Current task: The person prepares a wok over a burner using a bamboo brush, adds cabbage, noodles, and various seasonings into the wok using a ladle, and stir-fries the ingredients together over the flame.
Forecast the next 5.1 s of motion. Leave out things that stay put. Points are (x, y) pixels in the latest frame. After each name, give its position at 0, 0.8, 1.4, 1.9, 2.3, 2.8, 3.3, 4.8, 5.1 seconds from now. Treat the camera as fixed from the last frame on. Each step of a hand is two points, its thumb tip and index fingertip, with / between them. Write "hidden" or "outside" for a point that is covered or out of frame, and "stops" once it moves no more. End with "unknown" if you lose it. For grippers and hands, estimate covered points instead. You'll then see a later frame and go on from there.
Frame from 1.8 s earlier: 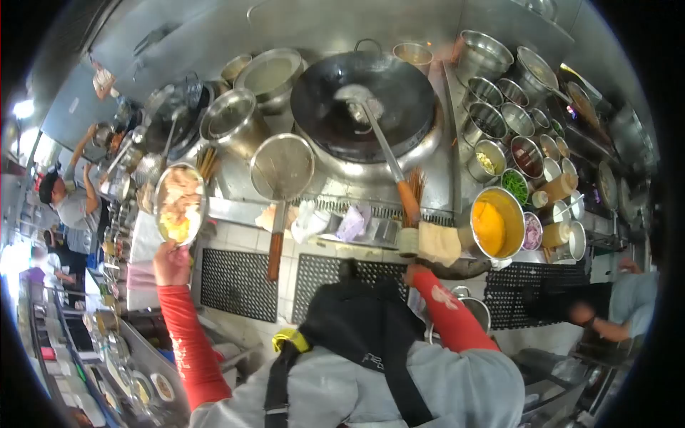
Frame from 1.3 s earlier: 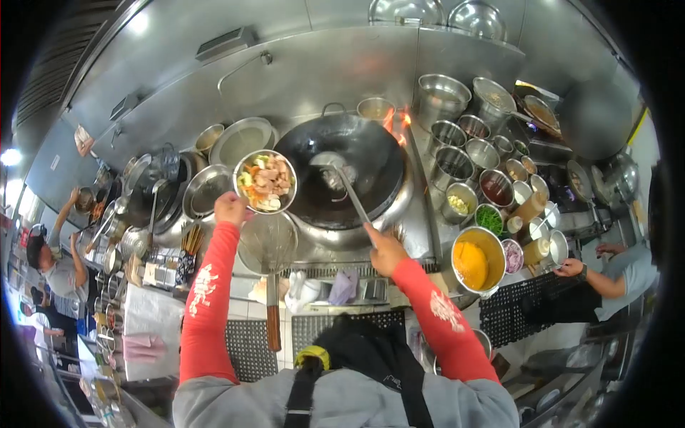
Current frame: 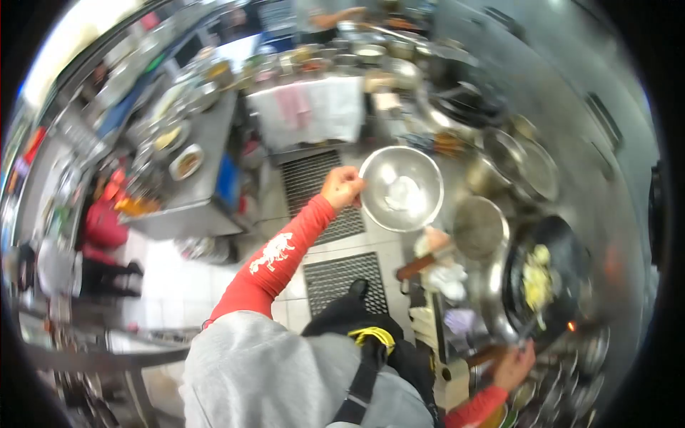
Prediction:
long steel ladle with wooden handle: (532, 324) hidden hidden hidden (540, 319) (558, 212) (541, 199) (546, 210) (559, 282)
steel mixing bowl: (400, 188) (138, 158) (137, 168) (137, 168) hidden hidden hidden hidden hidden
steel mixing bowl: (169, 138) (169, 138) (169, 136) (171, 114) (234, 102) (336, 144) (406, 184) (453, 205) (468, 211)
left hand: (363, 182)/(361, 186) (150, 156)/(150, 156) (171, 143)/(173, 146) (179, 118)/(179, 119) (216, 120)/(221, 119) (297, 161)/(296, 164) (364, 188)/(363, 190) (417, 198)/(416, 199) (435, 200)/(440, 201)
right hand: (516, 347)/(529, 341) (472, 285)/(494, 280) (484, 283)/(504, 282) (501, 330)/(518, 328) (512, 327)/(528, 321) (561, 227)/(568, 222) (563, 201)/(560, 201) (561, 214)/(558, 214) (574, 282)/(573, 275)

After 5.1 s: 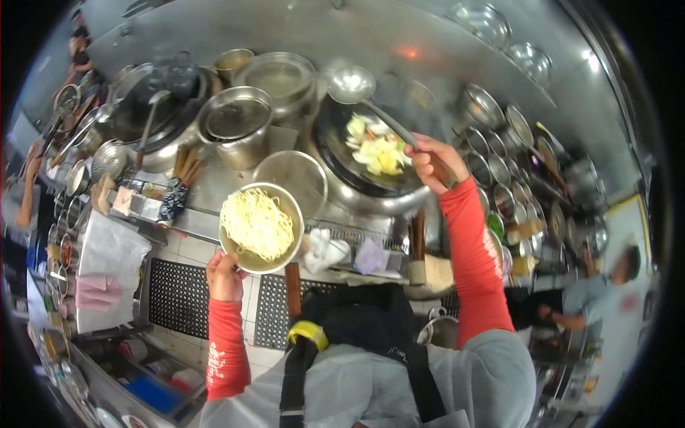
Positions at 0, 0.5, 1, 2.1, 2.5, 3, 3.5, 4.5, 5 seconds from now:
long steel ladle with wooden handle: (395, 126) (478, 206) (493, 213) (430, 184) (414, 185) (449, 179) (523, 178) (537, 177) (499, 167)
steel mixing bowl: (261, 227) (273, 195) (348, 127) (258, 194) (130, 353) hidden hidden hidden hidden
left hand: (232, 256)/(236, 249) (253, 227)/(258, 209) (331, 141)/(325, 122) (243, 226)/(229, 204) (142, 374)/(144, 369) (129, 399)/(130, 395) (217, 253)/(208, 243) (406, 194)/(404, 191) (410, 193)/(401, 195)
right hand: (421, 142)/(411, 136) (495, 251)/(492, 231) (494, 290)/(502, 265) (455, 243)/(449, 218) (438, 237)/(431, 213) (445, 230)/(455, 205) (516, 200)/(517, 189) (543, 188)/(541, 188) (508, 219)/(507, 201)

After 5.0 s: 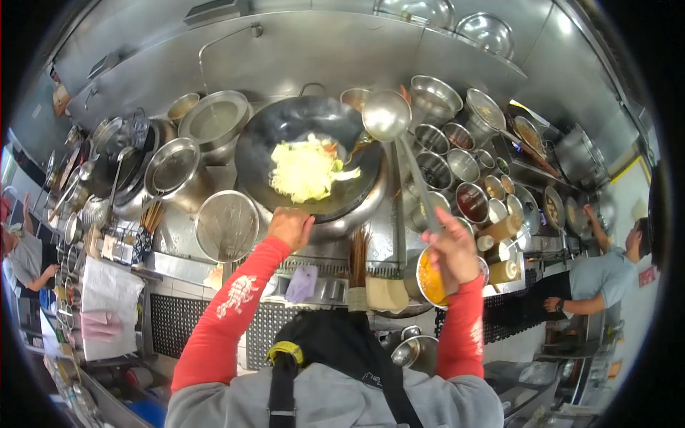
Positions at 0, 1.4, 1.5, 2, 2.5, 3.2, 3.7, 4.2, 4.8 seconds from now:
long steel ladle with wooden handle: (414, 171) (461, 169) (463, 170) (458, 169) (365, 175) (448, 208) (461, 204) (457, 208) (461, 199)
right hand: (432, 237)/(436, 211) (473, 185)/(471, 180) (473, 187)/(471, 180) (471, 194)/(468, 185) (369, 257)/(380, 228) (450, 250)/(456, 230) (467, 244)/(467, 231) (469, 232)/(469, 221) (476, 250)/(476, 231)

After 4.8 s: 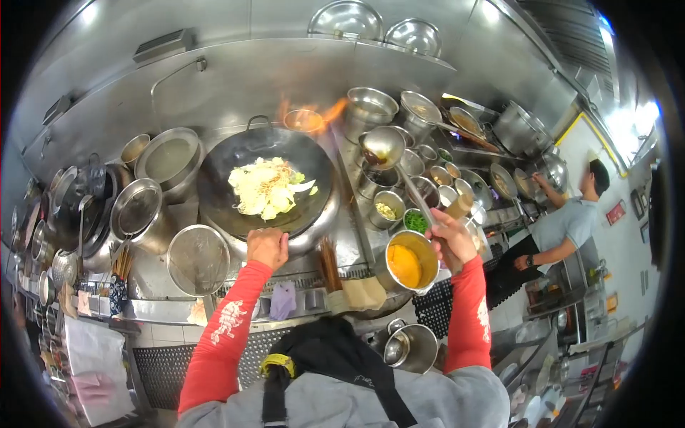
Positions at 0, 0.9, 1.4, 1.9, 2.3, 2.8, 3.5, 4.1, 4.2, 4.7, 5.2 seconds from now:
long steel ladle with wooden handle: (411, 187) (327, 169) (395, 171) (426, 179) (433, 185) (437, 192) (437, 193) (439, 183) (437, 181) (444, 180) (450, 178)
long metal seasoning spoon: hidden (489, 214) (467, 219) (480, 226) (487, 228) (478, 238) (488, 232) (461, 197) (460, 196) (472, 191) (472, 197)
left hand: (285, 237)/(280, 242) (334, 214)/(323, 193) (395, 207)/(386, 193) (422, 206)/(413, 197) (430, 204)/(422, 198) (436, 207)/(428, 204) (434, 206)/(428, 204) (439, 194)/(436, 193) (438, 192)/(433, 192) (445, 189)/(441, 190) (452, 185)/(447, 187)
right hand: (435, 226)/(432, 212) (495, 225)/(492, 222) (473, 214)/(475, 217) (484, 222)/(484, 225) (491, 231)/(489, 234) (483, 243)/(478, 244) (496, 237)/(490, 240) (470, 196)/(466, 202) (468, 196)/(464, 201) (490, 194)/(484, 197) (475, 197)/(473, 202)

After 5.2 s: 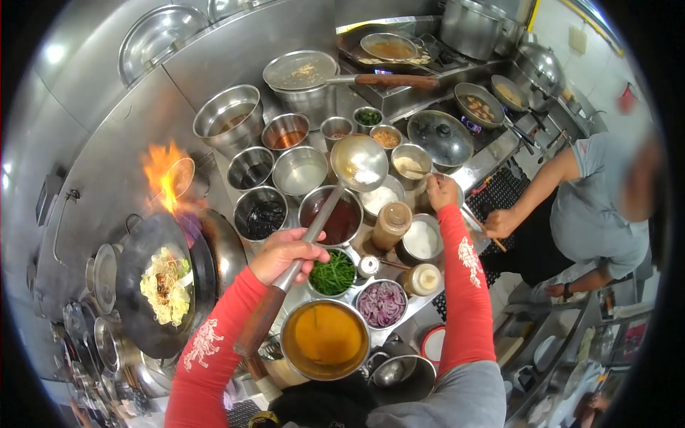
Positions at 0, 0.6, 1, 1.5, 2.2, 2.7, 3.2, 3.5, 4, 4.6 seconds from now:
long steel ladle with wooden handle: (318, 223) (317, 221) (318, 221) (332, 212) (331, 210) (313, 231) (254, 333) (242, 359) (266, 387) (258, 382)
long metal seasoning spoon: (426, 174) (432, 170) (436, 167) (442, 163) hidden hidden hidden hidden hidden hidden
squeeze bottle of brown sauce with pale cap: (421, 280) (421, 280) (421, 280) (421, 280) (421, 280) (421, 280) (424, 273) (380, 282) (413, 298) (422, 285)
left hand: (317, 248)/(323, 236) (316, 247)/(322, 235) (316, 246)/(321, 234) (335, 227)/(338, 221) (333, 228)/(336, 221) (310, 253)/(320, 242) (245, 370)/(259, 344) (239, 389)/(251, 366) (256, 414)/(270, 393) (251, 408)/(266, 387)
right hand: (429, 174)/(430, 180) (434, 179)/(434, 184) (443, 177)/(437, 181) (453, 169)/(447, 174) (448, 178)/(441, 182) (447, 196)/(447, 190) (403, 286)/(434, 260) (383, 300)/(388, 259) (421, 311)/(424, 283) (407, 298)/(436, 274)

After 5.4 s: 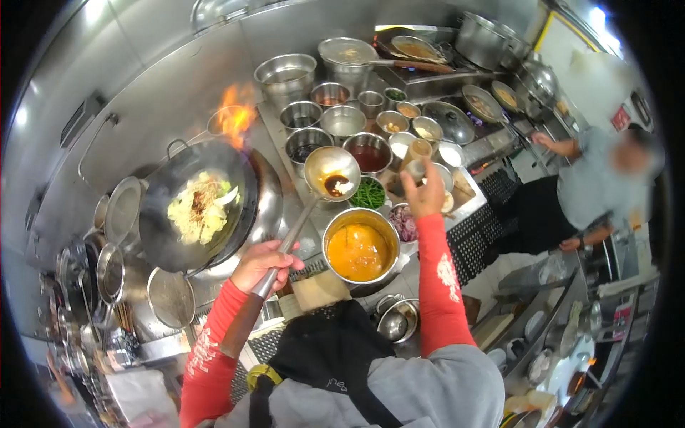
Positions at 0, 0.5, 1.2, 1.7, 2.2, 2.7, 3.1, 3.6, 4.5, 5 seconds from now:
long steel ladle with wooden handle: (294, 233) (295, 234) (303, 224) (278, 231) (209, 257) (190, 234) (205, 244) (192, 263) (174, 263) (174, 263)
squeeze bottle of brown sauce with pale cap: (445, 203) (445, 203) (445, 203) (444, 204) (441, 200) (418, 220) stops
small dark sauce bottle with pour spout: hidden (382, 174) (401, 182) (397, 190) stops
light purple cloth: hidden hidden hidden (243, 322) (243, 322) (243, 318) (242, 314) (205, 313) (174, 324) (199, 332)
left hand: (287, 258)/(296, 247) (297, 249)/(305, 241) (293, 249)/(307, 237) (263, 262)/(277, 248) (211, 274)/(223, 259) (205, 274)/(196, 259) (250, 326)/(229, 302) (202, 324)/(206, 302) (158, 321)/(174, 303) (185, 327)/(190, 318)
right hand: (400, 177)/(418, 160) (390, 184)/(389, 169) (389, 186)/(404, 172) (435, 206)/(452, 189) (429, 200)/(448, 182) (219, 271)/(217, 247) (227, 273)/(224, 243) (216, 273)/(213, 266) (196, 317)/(192, 300) (203, 326)/(206, 317)

